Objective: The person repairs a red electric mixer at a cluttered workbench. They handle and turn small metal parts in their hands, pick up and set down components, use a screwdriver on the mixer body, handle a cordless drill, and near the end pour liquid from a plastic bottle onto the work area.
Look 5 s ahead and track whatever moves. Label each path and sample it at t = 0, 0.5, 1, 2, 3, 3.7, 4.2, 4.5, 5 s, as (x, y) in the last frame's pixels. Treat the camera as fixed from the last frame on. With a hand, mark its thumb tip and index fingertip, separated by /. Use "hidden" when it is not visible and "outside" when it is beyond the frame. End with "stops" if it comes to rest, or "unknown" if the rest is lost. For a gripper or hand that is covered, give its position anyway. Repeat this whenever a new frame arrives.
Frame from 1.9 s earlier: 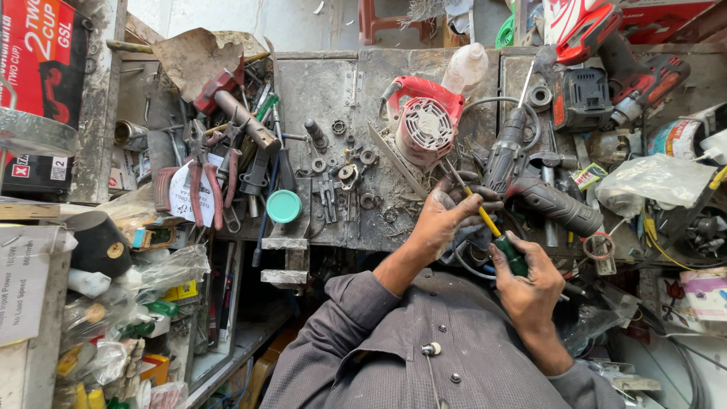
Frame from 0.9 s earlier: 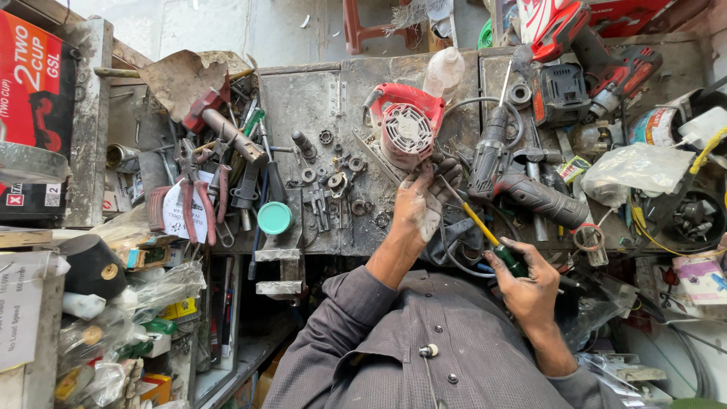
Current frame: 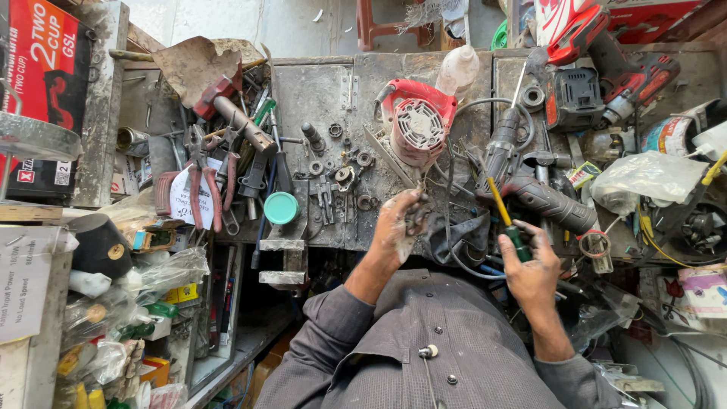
green and yellow screwdriver: (503, 214) (465, 202) stops
left hand: (415, 194)/(421, 198) (388, 191)/(380, 185) (421, 222)/(424, 216) (581, 283)/(567, 254) (412, 133)/(404, 142) (426, 116)/(422, 125) (438, 105)/(437, 112) (441, 101)/(440, 114) (435, 94)/(438, 92)
right hand: (504, 238)/(517, 224) (469, 227)/(476, 208) (486, 233)/(494, 219) (502, 222)/(510, 209) (472, 168)/(481, 161) (462, 172)/(467, 163) (410, 181)/(409, 175) (411, 179)/(412, 177) (452, 198)/(452, 195)

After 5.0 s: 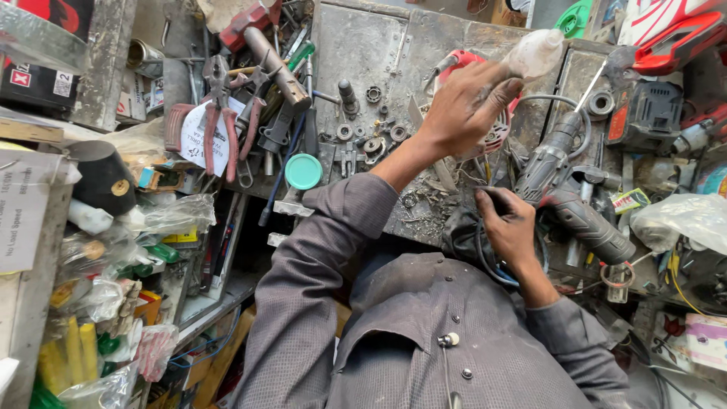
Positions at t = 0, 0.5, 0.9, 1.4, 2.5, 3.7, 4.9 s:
grey electric drill: (550, 185) (550, 185) (550, 185) (550, 185) (550, 185) (550, 185) (557, 144)
left hand: (509, 78)/(509, 76) (409, 162)/(408, 156) (416, 164)/(412, 158) (391, 132)/(393, 133) (282, 120)/(267, 106) (373, 175)/(351, 138) (553, 179)/(571, 143)
right hand: (482, 193)/(482, 189) (520, 219)/(524, 213) (534, 242)/(538, 236) (542, 242)/(546, 235) (523, 218)/(524, 211) (558, 231)/(594, 215) (518, 190)/(538, 175)

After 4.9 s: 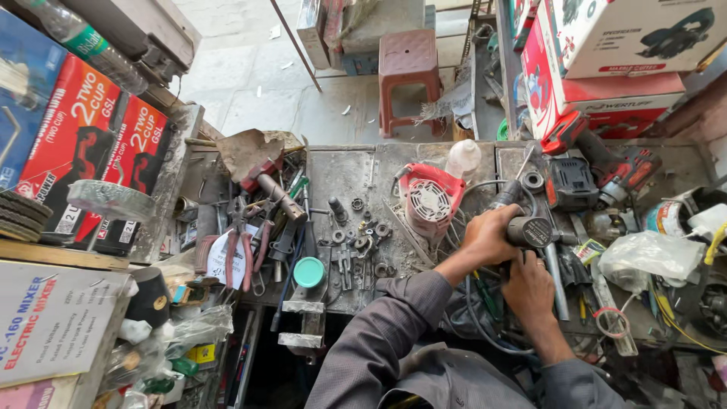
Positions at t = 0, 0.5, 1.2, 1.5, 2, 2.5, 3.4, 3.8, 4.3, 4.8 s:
grey electric drill: (511, 220) (525, 196) (518, 236) (510, 242) (502, 242) stops
teal-handled long-nose pliers: hidden hidden (610, 314) (570, 305) (466, 294) (454, 287) (447, 291) (441, 276) (441, 290) (449, 288)
left hand: (521, 249)/(522, 217) (529, 230)/(531, 197) (532, 265)/(547, 247) (505, 277)/(519, 262) (476, 204)/(454, 175) (449, 220)/(437, 202) (454, 219)/(444, 206) (452, 213)/(439, 201) (455, 220)/(441, 204) (452, 220)/(440, 202)
right hand: (501, 266)/(513, 250) (503, 262)/(517, 243) (620, 304)/(604, 287) (567, 338)/(547, 302) (488, 311)/(456, 302) (481, 301)/(439, 296) (470, 311)/(444, 297) (447, 273)/(438, 275) (456, 306)/(436, 291) (473, 313)/(430, 302)

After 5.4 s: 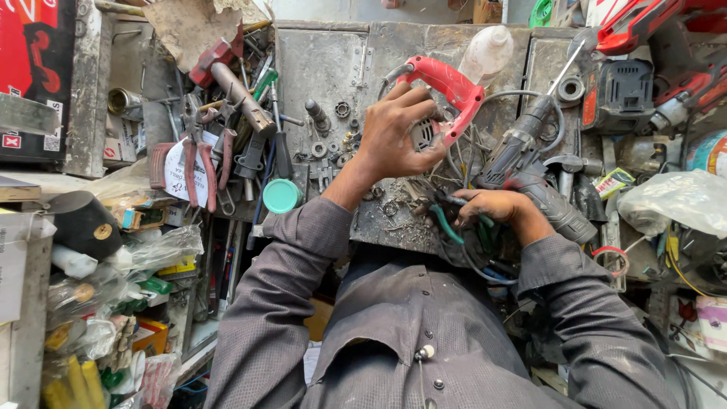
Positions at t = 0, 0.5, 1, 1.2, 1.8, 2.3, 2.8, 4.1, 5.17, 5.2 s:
teal-handled long-nose pliers: (443, 206) (438, 209) (437, 209) (434, 210) (422, 207) (369, 231) (448, 237) (556, 53) (477, 186) (477, 186)
left hand: (439, 137)/(429, 122) (436, 142)/(432, 125) (437, 139)/(428, 129) (434, 142)/(427, 128) (456, 145)/(445, 124) (459, 147)/(446, 117) (472, 134)/(456, 108) (467, 122)/(458, 108) stops
right hand: (454, 222)/(431, 210) (454, 227)/(444, 216) (464, 226)/(428, 229) (457, 226)/(424, 223) (426, 202)/(414, 204) (360, 231)/(356, 227) (457, 267)/(427, 243) (551, 107)/(589, 58) (476, 210)/(484, 173) (477, 208)/(485, 172)

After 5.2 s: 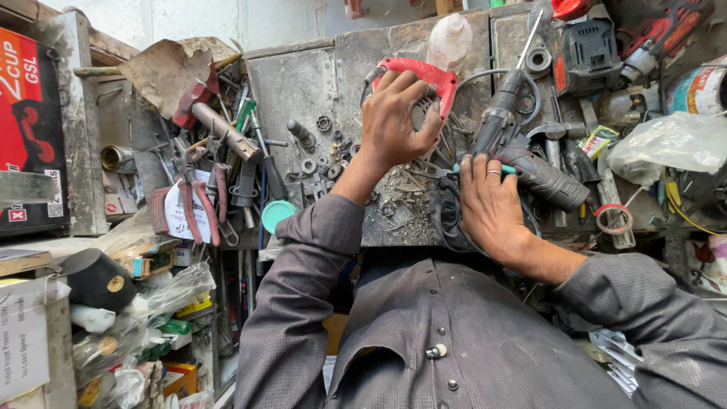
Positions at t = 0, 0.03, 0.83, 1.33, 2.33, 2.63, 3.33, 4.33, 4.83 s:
teal-handled long-nose pliers: (466, 170) (466, 170) (451, 183) (447, 191) (476, 206) (484, 188) (343, 115) (382, 76) (389, 91)
left hand: (436, 108)/(428, 98) (436, 108)/(428, 98) (440, 111)/(431, 99) (439, 114)/(433, 99) (396, 102)/(385, 72) (438, 237)/(413, 190) (314, 127)/(311, 118) (371, 118)/(386, 87) (392, 121)/(409, 97)
right hand: (470, 194)/(470, 156) (470, 192)/(471, 155) (467, 211)/(465, 183) (484, 212)/(452, 211) (482, 236)/(452, 213) (459, 223)/(455, 196) (456, 116)/(461, 102) (428, 94)/(421, 95) (431, 97)/(425, 98)

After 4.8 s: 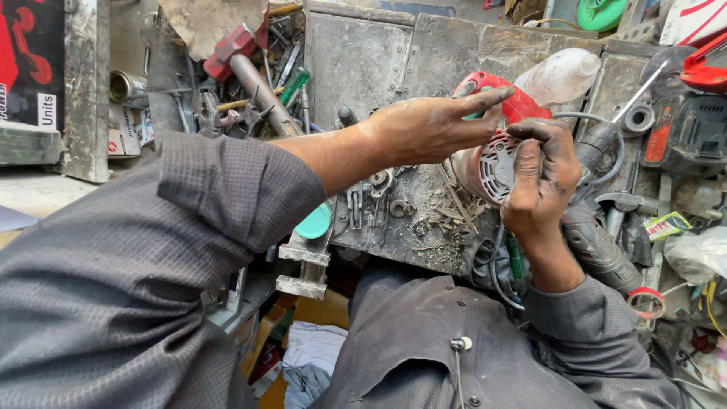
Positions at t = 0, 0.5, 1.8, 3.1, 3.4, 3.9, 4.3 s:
teal-handled long-nose pliers: (477, 111) hidden (363, 115) (390, 93) (406, 118) stops
translucent plastic bottle: (558, 77) (558, 77) (558, 77) (558, 77) (558, 77) (563, 61) (643, 211)
left hand: (458, 136)/(487, 115) (416, 140)/(409, 123) (359, 121)/(346, 95) (378, 133)/(362, 112) (420, 127)/(404, 105) (402, 220)/(398, 209) (473, 255)/(460, 209)
right hand: (528, 139)/(516, 133) (513, 139)/(506, 135) (525, 122)/(517, 117) (555, 259)/(565, 248) (601, 210)/(616, 193) (530, 72)/(579, 27) (569, 216)/(661, 171)

